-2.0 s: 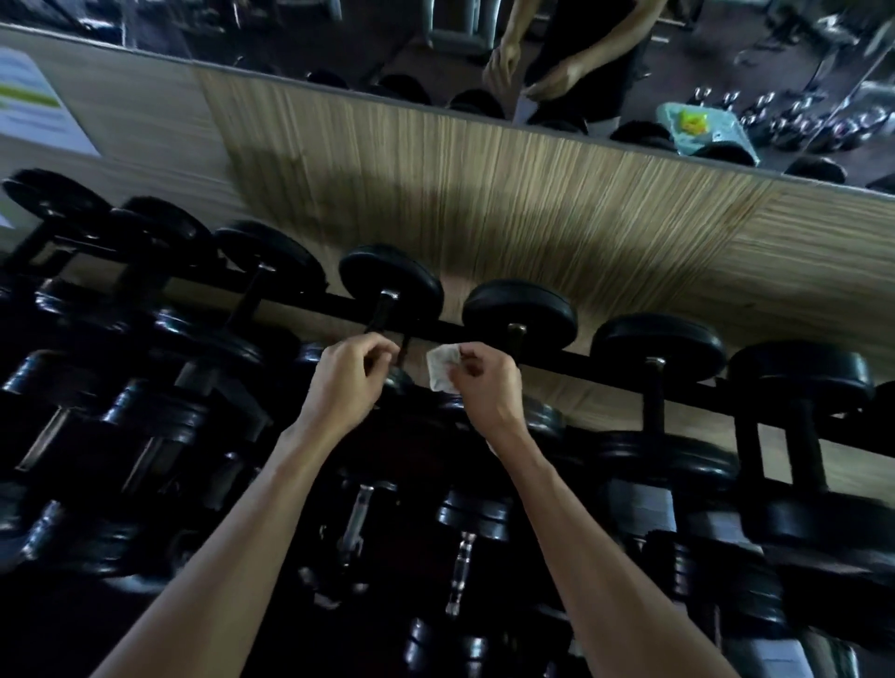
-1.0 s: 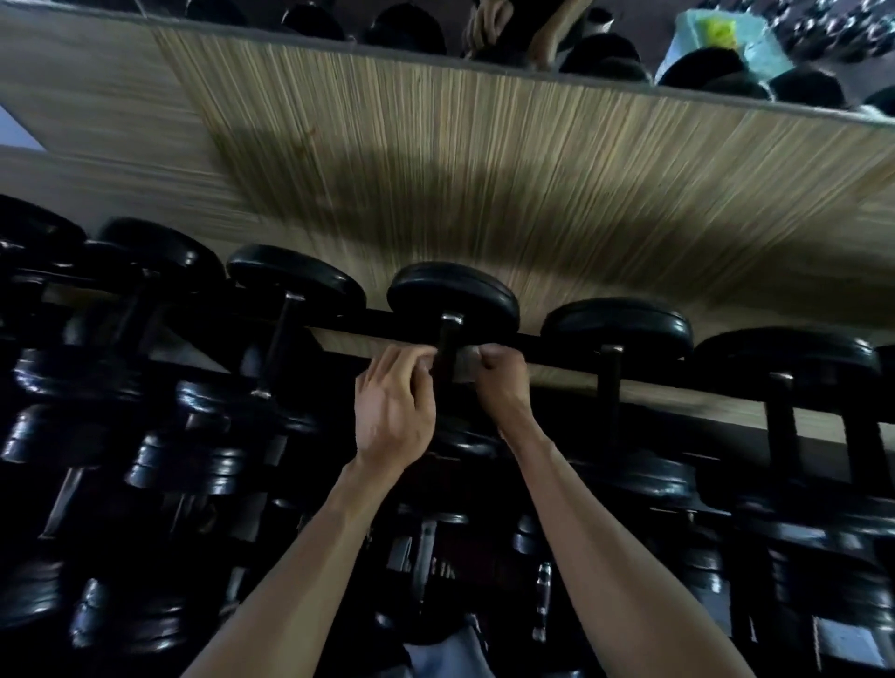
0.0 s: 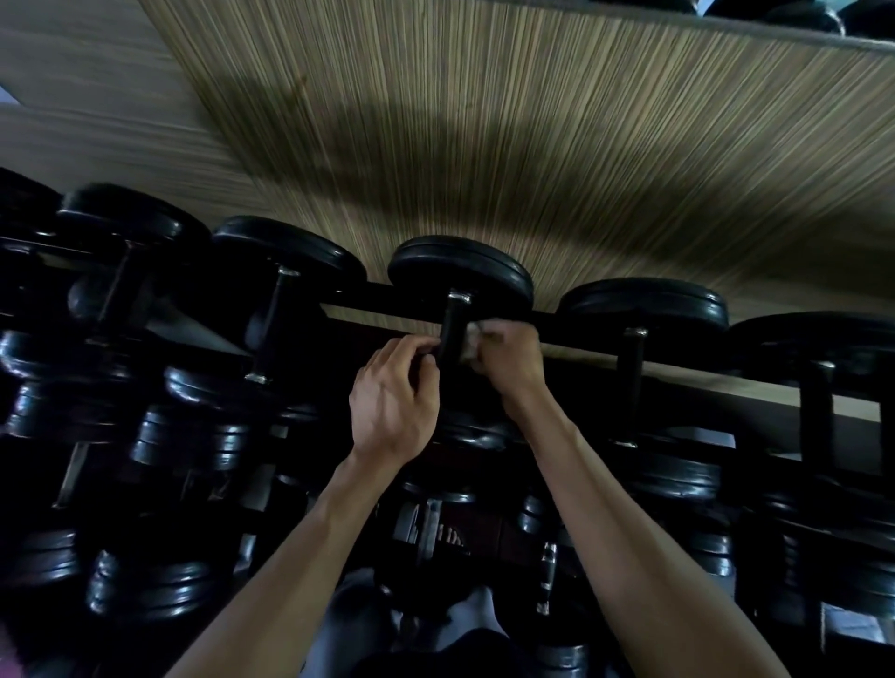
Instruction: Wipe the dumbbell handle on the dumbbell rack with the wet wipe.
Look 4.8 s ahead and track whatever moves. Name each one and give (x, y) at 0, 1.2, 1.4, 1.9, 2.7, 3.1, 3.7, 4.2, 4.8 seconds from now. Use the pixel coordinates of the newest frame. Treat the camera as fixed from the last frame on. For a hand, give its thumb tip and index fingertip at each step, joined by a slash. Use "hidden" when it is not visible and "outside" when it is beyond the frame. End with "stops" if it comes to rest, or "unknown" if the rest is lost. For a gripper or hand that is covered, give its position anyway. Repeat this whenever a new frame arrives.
white wet wipe: (471, 343) (444, 366) (459, 316) (443, 365) (429, 341) (436, 335) (460, 343) (455, 348) (450, 362)
left hand: (428, 355)/(438, 341) (421, 357)/(431, 344) (402, 361)/(410, 344) (439, 362)/(438, 334) (432, 341)/(440, 347) (435, 334)/(443, 342) (465, 349)/(461, 349) (460, 355)/(458, 357) (459, 362)/(451, 363)
right hand: (470, 328)/(462, 346) (440, 367)/(443, 377) (460, 294)/(461, 315) (444, 361)/(440, 358) (502, 368)/(478, 368) stops

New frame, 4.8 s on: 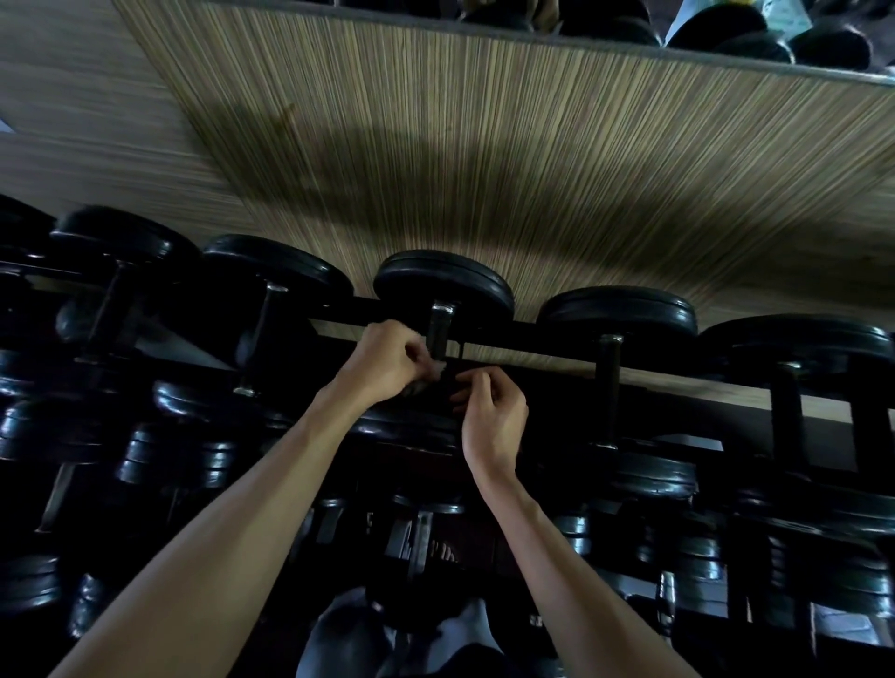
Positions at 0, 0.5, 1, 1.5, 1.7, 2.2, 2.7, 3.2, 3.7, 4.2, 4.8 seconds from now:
white wet wipe: (432, 370) (431, 355) (436, 366) (461, 340) (452, 360) (444, 388) (441, 364) (399, 372) (296, 346) (258, 301) (260, 299)
left hand: (441, 370)/(433, 372) (439, 352)/(431, 351) (437, 373)/(433, 362) (407, 376)/(421, 386) (399, 378)/(418, 391) (397, 380)/(413, 393) (395, 381)/(411, 394) (383, 364)/(372, 334) (290, 340)/(293, 336) (245, 304)/(249, 294) (260, 306)/(267, 310)
right hand: (480, 377)/(457, 381) (472, 374)/(460, 364) (433, 383)/(439, 351) (466, 335)/(471, 356) (446, 354)/(456, 387) (437, 377)/(439, 399) (433, 349)/(441, 365) (395, 361)/(396, 364) (312, 337)/(310, 339) (350, 363)/(358, 377) (346, 370)/(355, 379)

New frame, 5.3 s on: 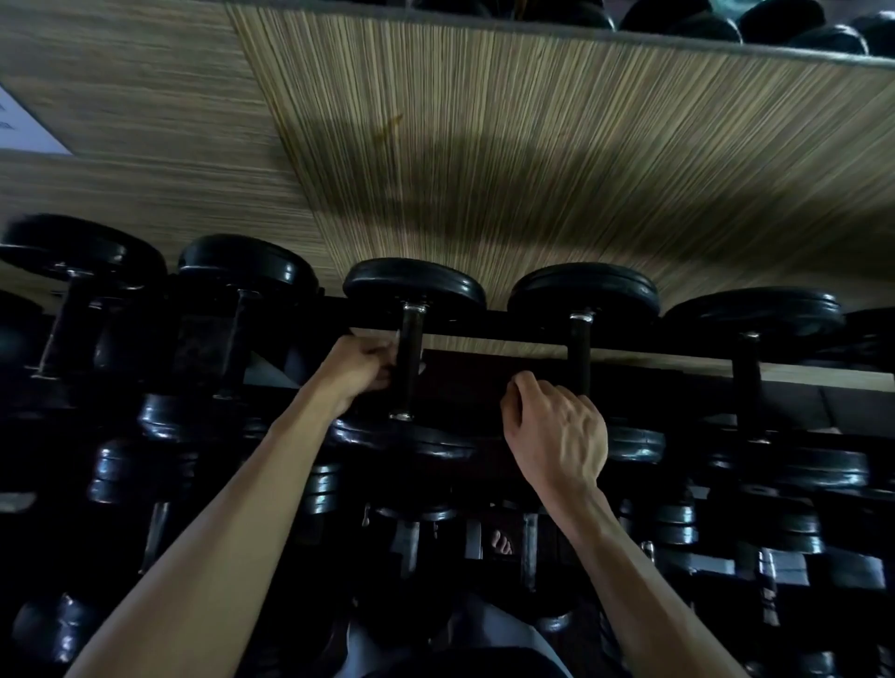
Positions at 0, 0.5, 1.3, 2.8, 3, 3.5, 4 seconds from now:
white wet wipe: (392, 358) (393, 377) (401, 392) (429, 390) (439, 354) (424, 345) (424, 349)
left hand: (396, 353)/(410, 357) (395, 371)/(392, 395) (405, 399)/(395, 401) (426, 386)/(425, 373) (377, 364)/(389, 365) (369, 364)/(389, 372) (374, 379)/(390, 398)
right hand: (513, 390)/(521, 397) (511, 394)/(520, 401) (510, 393)/(519, 403) (431, 394)/(444, 394) (446, 345)/(443, 348) (427, 338)/(424, 355) (422, 340)/(423, 352)

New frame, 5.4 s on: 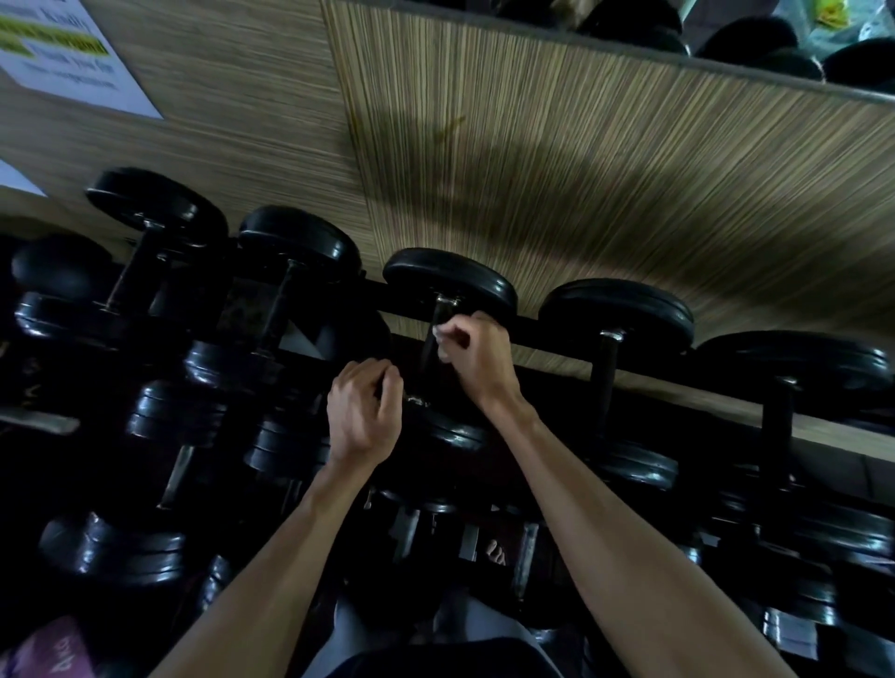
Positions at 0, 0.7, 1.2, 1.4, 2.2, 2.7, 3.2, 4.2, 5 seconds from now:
white wet wipe: (441, 341) (401, 376) (211, 341) (203, 323) (258, 315) (272, 290) (275, 277) (267, 298) (285, 318)
left hand: (385, 369)/(392, 400) (392, 376)/(390, 365) (190, 327)/(196, 319) (189, 310)/(200, 301) (264, 310)/(272, 321) (272, 292)/(272, 296) (278, 283)/(276, 285) (272, 302)/(265, 304) (245, 313)/(249, 307)
right hand: (440, 330)/(440, 339) (406, 366)/(402, 356) (307, 382)/(296, 353) (331, 380)/(325, 381) (345, 360)/(353, 374) (342, 359)/(351, 372) (344, 363)/(354, 377) (339, 365)/(350, 378) (287, 316)/(291, 326)

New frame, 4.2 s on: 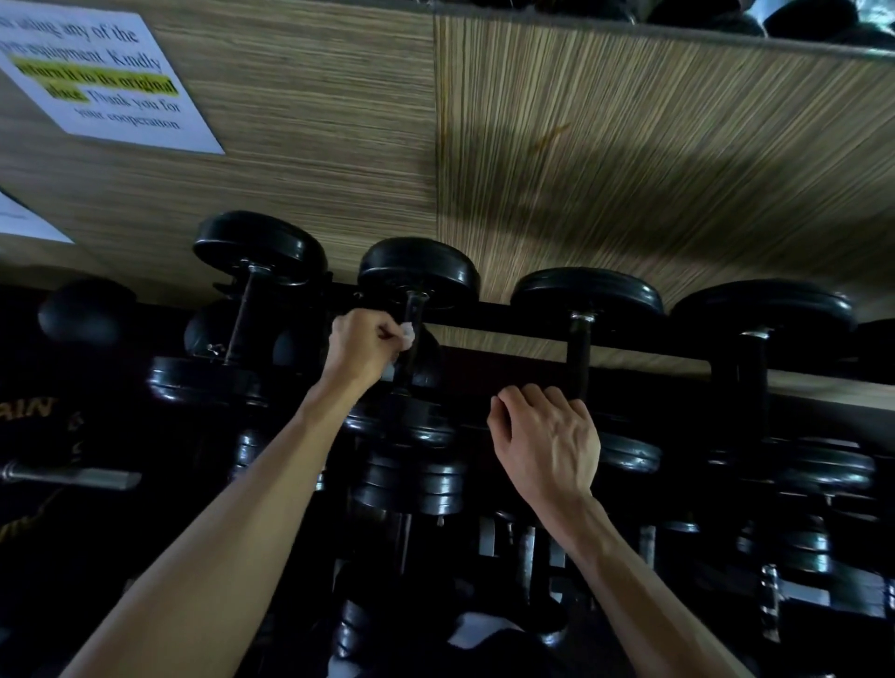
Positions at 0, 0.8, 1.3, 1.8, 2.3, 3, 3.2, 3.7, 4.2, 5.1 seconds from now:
white wet wipe: (406, 335) (431, 354) (415, 352) (405, 370) (404, 372) (426, 318) (423, 354) (424, 341) (423, 329) (218, 331)
left hand: (410, 339)/(406, 342) (397, 355)/(396, 348) (371, 364)/(391, 377) (364, 371)/(387, 383) (368, 374)/(380, 393) (367, 373)/(379, 394) (368, 372)/(381, 393) (367, 374)/(381, 392) (365, 376)/(379, 395) (212, 333)/(200, 330)
right hand: (502, 399)/(511, 410) (432, 352)/(438, 362) (412, 350)/(415, 370) (409, 377)/(407, 375) (404, 371)/(407, 372) (427, 321)/(431, 345) (420, 354)/(421, 373) (421, 335)/(416, 354) (425, 321)/(420, 340) (273, 353)/(272, 343)

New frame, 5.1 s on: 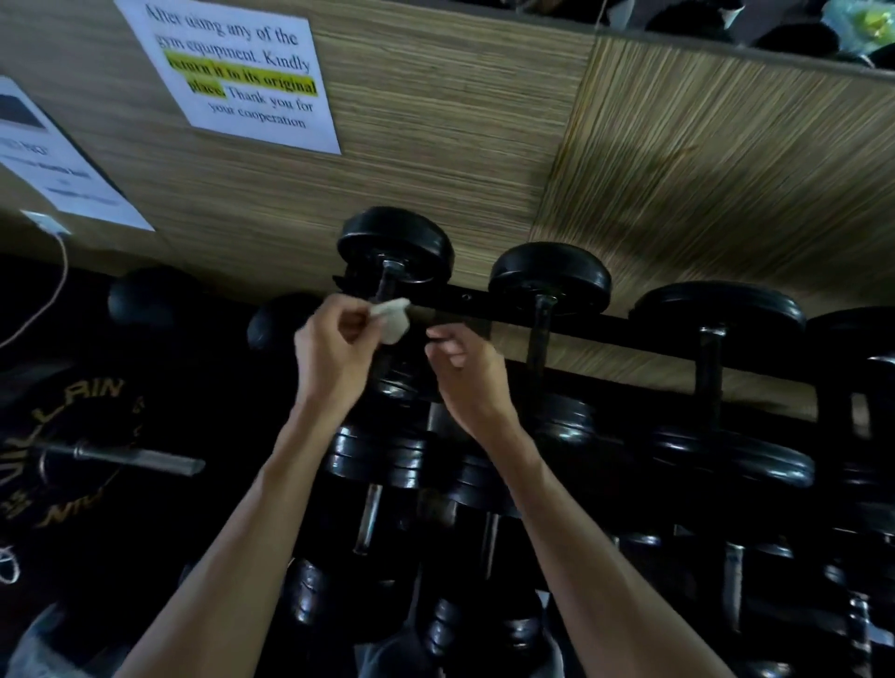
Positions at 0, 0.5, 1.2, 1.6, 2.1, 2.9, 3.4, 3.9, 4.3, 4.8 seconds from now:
white wet wipe: (390, 319) (375, 276) (358, 333) (364, 321) (373, 298) (369, 332) (368, 326) (414, 292) (395, 321) (389, 295)
left hand: (385, 320)/(374, 316) (374, 286)/(377, 285) (366, 323)/(372, 336) (372, 313)/(369, 326) (379, 290)/(378, 295) (372, 339)/(372, 336) (373, 332)/(369, 329) (347, 305)/(362, 321) (330, 315)/(356, 331) (331, 316)/(356, 332)
right hand: (432, 345)/(428, 335) (370, 329)/(370, 363) (378, 334)/(377, 367) (379, 336)/(375, 366) (379, 336)/(376, 366) (378, 337)/(377, 359) (383, 342)/(381, 307) (418, 294)/(415, 302) (397, 320)/(398, 332) (387, 286)/(388, 295)

